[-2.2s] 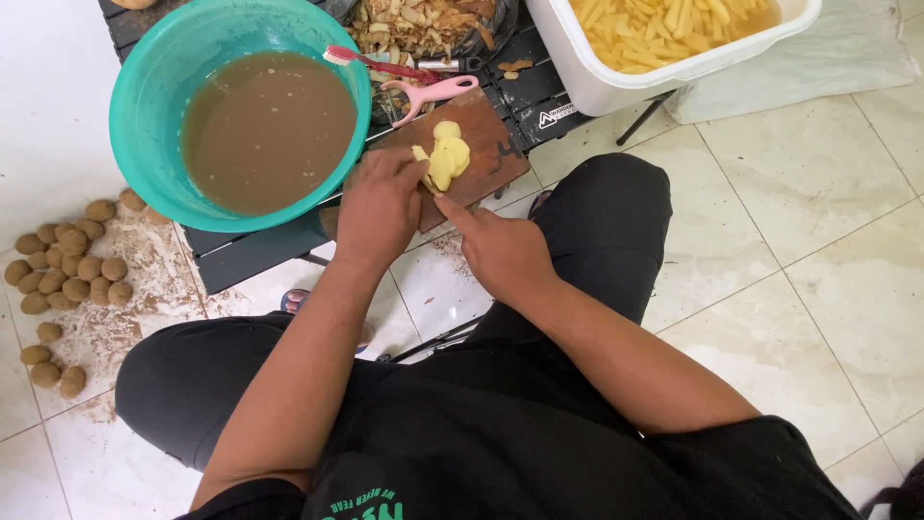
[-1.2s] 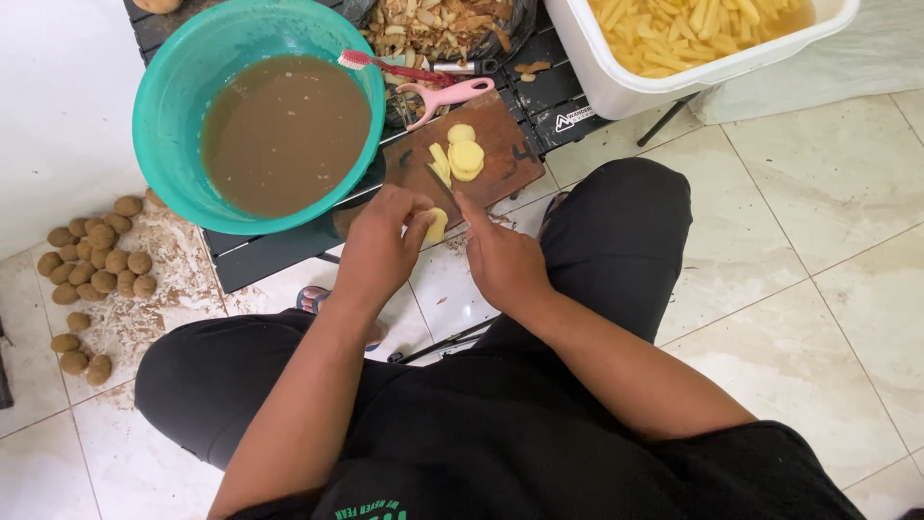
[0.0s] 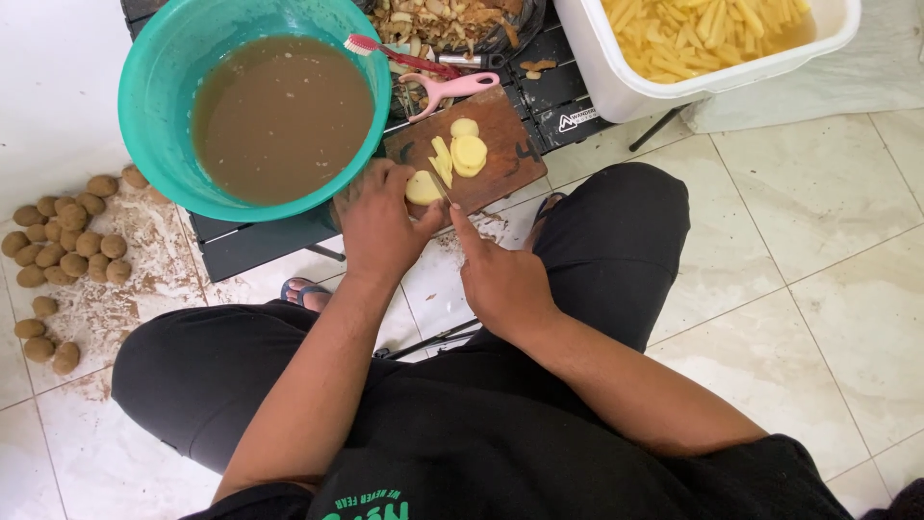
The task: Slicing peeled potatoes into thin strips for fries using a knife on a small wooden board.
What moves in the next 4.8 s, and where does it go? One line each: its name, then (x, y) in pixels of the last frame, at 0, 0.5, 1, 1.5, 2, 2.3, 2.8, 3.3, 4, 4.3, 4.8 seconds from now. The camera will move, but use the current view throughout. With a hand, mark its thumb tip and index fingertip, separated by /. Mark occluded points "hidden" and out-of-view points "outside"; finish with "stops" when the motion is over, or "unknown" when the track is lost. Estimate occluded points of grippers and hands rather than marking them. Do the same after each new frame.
small knife with orange handle: (440, 186) (438, 186) (435, 190) (434, 181) (426, 187) stops
left hand: (438, 205)/(413, 172) (422, 199)/(407, 168) (422, 200)/(406, 169) (417, 197)/(405, 169) (418, 197)/(405, 171) (416, 195)/(405, 173) (414, 197)/(403, 177) stops
right hand: (473, 258)/(457, 206) (467, 253)/(451, 204) (465, 257)/(449, 205) (459, 249)/(451, 192) (454, 260)/(441, 204) (447, 253)/(433, 199) (456, 258)/(442, 202) (451, 253)/(435, 202) (450, 248)/(439, 196) (458, 255)/(446, 207) (451, 253)/(437, 202)

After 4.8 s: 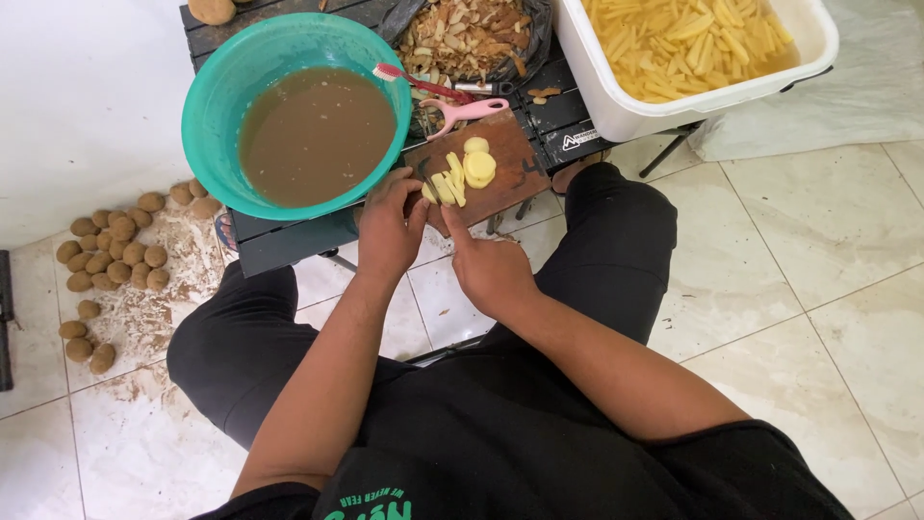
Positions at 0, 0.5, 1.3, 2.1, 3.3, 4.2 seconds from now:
small knife with orange handle: (436, 194) (442, 203) (452, 182) (520, 156) (442, 192) (439, 203)
round potato slice: (479, 165) (479, 165) (479, 165) (488, 167) (427, 217) (426, 200)
left hand: (424, 201)/(421, 187) (424, 202)/(421, 190) (431, 199)/(425, 185) (484, 176)/(479, 162) (421, 211)/(420, 205) (429, 209)/(422, 185)
right hand: (461, 253)/(450, 207) (459, 245)/(451, 204) (475, 235)/(463, 190) (531, 204)/(531, 155) (469, 238)/(453, 200) (468, 256)/(455, 213)

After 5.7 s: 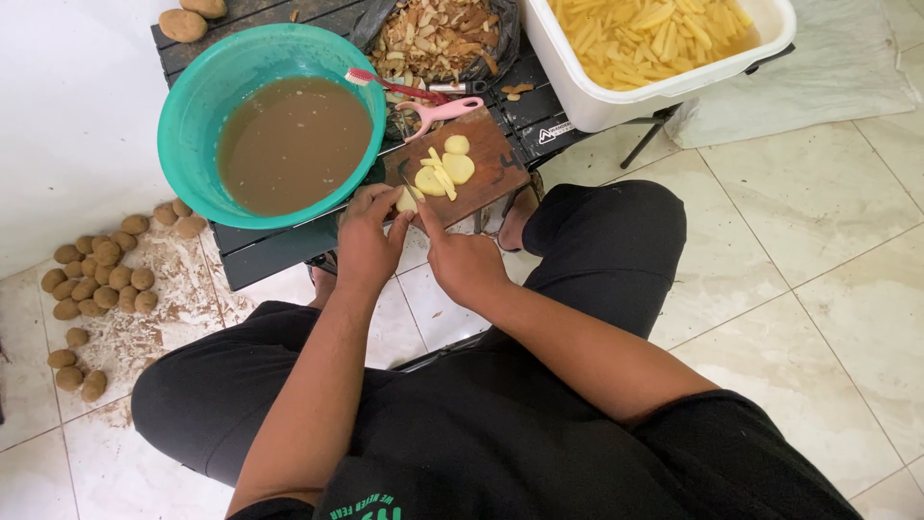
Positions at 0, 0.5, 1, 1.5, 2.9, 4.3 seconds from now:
left hand: (411, 212)/(402, 190) (411, 213)/(399, 193) (408, 212)/(401, 190) (407, 213)/(397, 197) (400, 210)/(396, 200) (469, 189)/(459, 147)
right hand: (437, 249)/(428, 200) (447, 264)/(433, 214) (434, 251)/(422, 204) (444, 265)/(430, 219) (435, 268)/(421, 220) (453, 248)/(444, 214)

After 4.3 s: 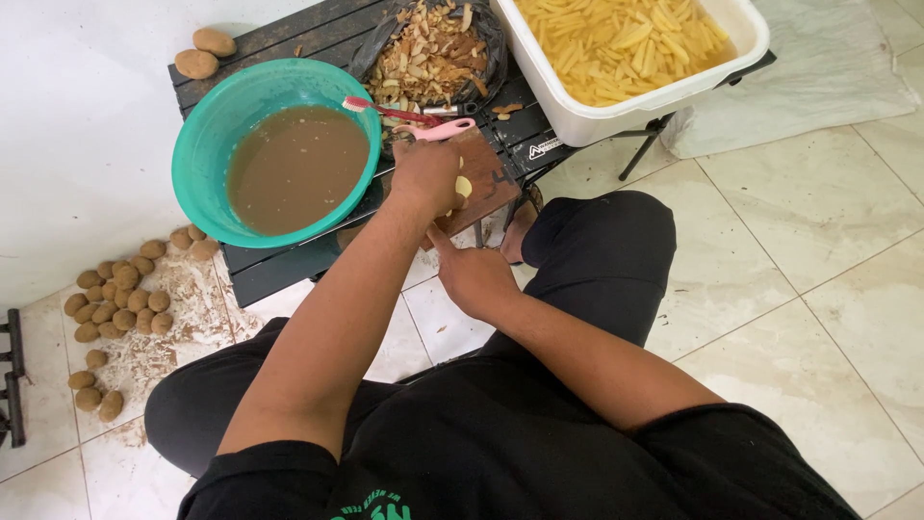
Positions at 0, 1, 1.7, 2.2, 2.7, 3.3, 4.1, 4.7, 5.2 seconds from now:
round potato slice: (462, 186) (400, 245) (404, 217) (402, 217) (403, 217) (399, 219) stops
left hand: (463, 204)/(452, 164) (396, 238)/(394, 228) (412, 230)/(399, 204) (410, 229)/(400, 205) (407, 230)/(397, 205) stops
right hand: (446, 259)/(437, 227) (445, 254)/(431, 219) (448, 264)/(432, 223) (438, 264)/(422, 222) (442, 271)/(430, 223) (429, 271)/(416, 227) stops

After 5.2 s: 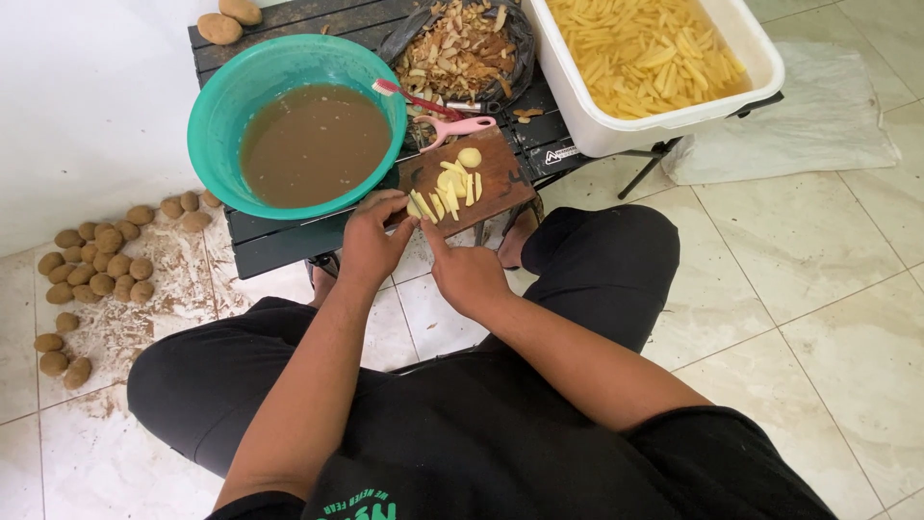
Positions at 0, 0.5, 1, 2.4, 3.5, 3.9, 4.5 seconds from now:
small knife with orange handle: (417, 208) (418, 209) (419, 207) (418, 206) (504, 198) (500, 177) (495, 185)
left hand: (417, 217)/(409, 197) (415, 215)/(408, 199) (414, 215)/(410, 198) (413, 212)/(413, 200) (466, 173)/(460, 160) (469, 159)/(462, 149) (470, 165)/(462, 150)
right hand: (439, 261)/(430, 220) (442, 264)/(434, 219) (439, 260)/(433, 214) (439, 267)/(431, 222) (509, 226)/(506, 188) (519, 224)/(506, 190) (520, 229)/(503, 200)

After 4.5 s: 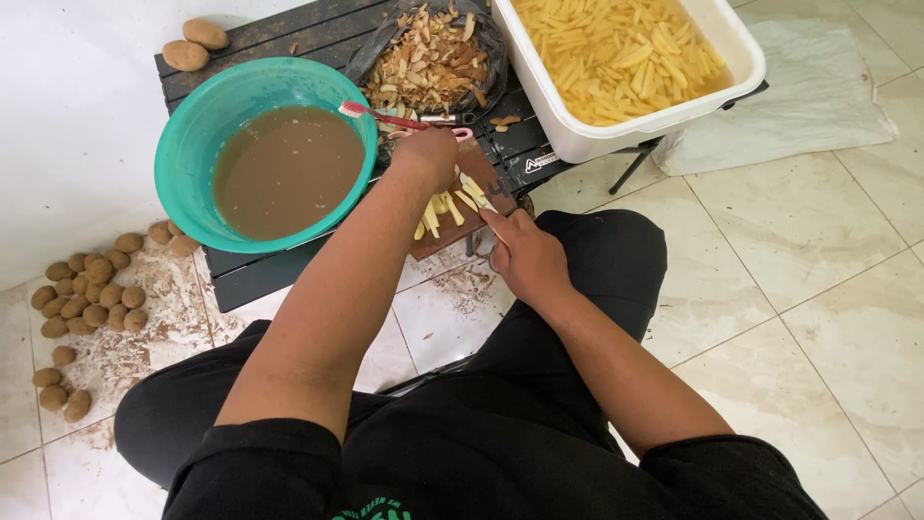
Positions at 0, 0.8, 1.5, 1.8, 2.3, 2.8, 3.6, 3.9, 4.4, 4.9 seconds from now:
small knife with orange handle: (472, 198) (470, 202) (476, 183) (399, 232) (422, 208) (428, 206) (421, 228) (413, 227) (413, 224) (419, 216)
small rounded potato end piece: hidden (453, 153) (402, 218) (377, 251) (371, 245) (396, 218) (404, 220) stops
left hand: (447, 176)/(438, 161) (455, 168)/(456, 144) (433, 199)/(441, 172) (384, 258)/(376, 223) (378, 247)/(375, 227) (399, 226)/(391, 202) (404, 224)/(403, 210) stops
right hand: (500, 242)/(481, 212) (497, 242)/(477, 214) (493, 222)/(481, 185) (433, 271)/(412, 239) (453, 251)/(435, 215) (457, 253)/(442, 212) (444, 278)/(434, 238) (434, 279)/(426, 234) (433, 280)/(427, 234) (438, 270)/(432, 225)

